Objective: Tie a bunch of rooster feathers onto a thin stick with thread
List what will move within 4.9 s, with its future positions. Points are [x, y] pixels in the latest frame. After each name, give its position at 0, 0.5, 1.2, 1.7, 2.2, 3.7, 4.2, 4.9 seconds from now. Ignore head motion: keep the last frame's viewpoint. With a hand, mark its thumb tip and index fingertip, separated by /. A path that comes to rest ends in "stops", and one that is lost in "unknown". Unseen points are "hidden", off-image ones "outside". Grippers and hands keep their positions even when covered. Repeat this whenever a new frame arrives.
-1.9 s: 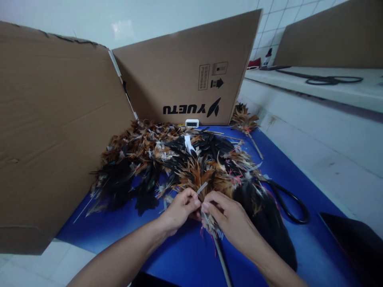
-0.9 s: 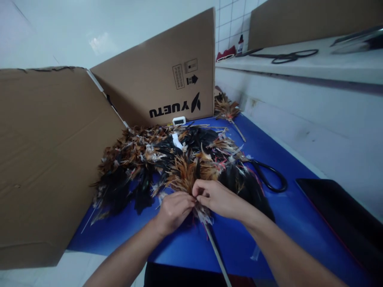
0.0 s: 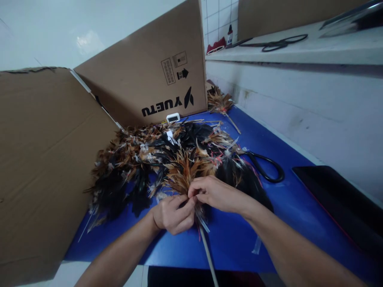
left hand: [188, 216]/[195, 214] [190, 220]/[196, 218] [193, 223]/[192, 216] [193, 225]/[191, 224] [193, 219]/[194, 222] [198, 203]/[196, 204] [196, 203]/[193, 205] [193, 206]/[196, 209]
right hand: [200, 195]/[192, 202] [201, 197]/[193, 202] [207, 197]/[206, 202] [213, 195]/[210, 199] [212, 191]/[210, 195] [201, 198]/[194, 201] [205, 201]/[202, 211] [201, 197]/[197, 204]

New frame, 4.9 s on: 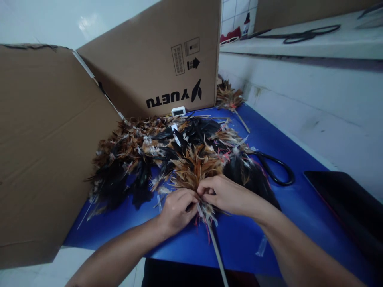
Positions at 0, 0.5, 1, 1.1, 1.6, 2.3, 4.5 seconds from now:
brown and black feather bunch on a thin stick: [202, 199] [203, 198] [203, 198] [202, 198] [203, 198] [206, 199] [185, 163]
left hand: [197, 203]/[200, 206] [198, 205]/[203, 206] [198, 206]/[202, 208] [198, 206]/[202, 208] [195, 212]/[200, 213] [196, 214]/[201, 212] [190, 165]/[193, 164]
right hand: [206, 194]/[202, 201] [208, 194]/[201, 199] [209, 194]/[202, 200] [208, 195]/[202, 199] [211, 194]/[207, 199] [212, 192]/[210, 197] [190, 176]/[195, 183]

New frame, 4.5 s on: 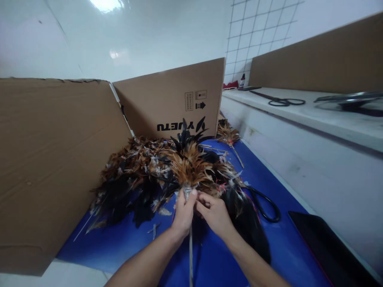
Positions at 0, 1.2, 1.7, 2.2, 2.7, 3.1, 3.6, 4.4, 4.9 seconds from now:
brown and black feather bunch on a thin stick: [189, 187] [176, 178] [171, 177] [175, 178] [179, 180] [178, 180] [175, 179] [175, 180] [169, 177]
pink string: [251, 201] [251, 201] [251, 201] [251, 201] [239, 194] [234, 145] [237, 97] [230, 160] [237, 175]
bunch of long black feathers: [247, 222] [247, 222] [241, 219] [233, 205] [237, 217] [242, 226] stops
left hand: [194, 191]/[195, 190] [177, 179]/[180, 187] [173, 177]/[178, 178] [178, 181]/[185, 181] [185, 185]/[190, 186] [185, 185]/[188, 188] [183, 183]/[180, 189] [184, 184]/[178, 192] [177, 179]/[172, 188]
right hand: [193, 200]/[196, 208] [196, 207]/[189, 208] [243, 225]/[247, 212] [227, 220]/[228, 224] [233, 184]/[237, 191] [231, 141]/[235, 146] [236, 96]/[238, 93] [235, 155]/[232, 155] [253, 180]/[258, 188]

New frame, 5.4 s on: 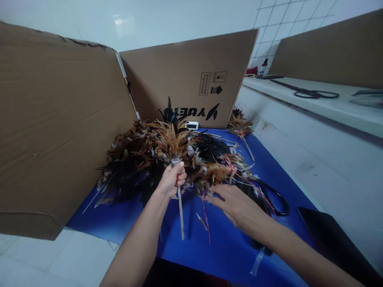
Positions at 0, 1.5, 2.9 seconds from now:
brown and black feather bunch on a thin stick: [176, 159] [193, 172] [189, 166]
left hand: [185, 163]/[177, 170] [203, 178]/[193, 182] [198, 171]/[189, 179]
right hand: [222, 204]/[206, 199] [201, 204]/[200, 207] [243, 180]/[238, 182]

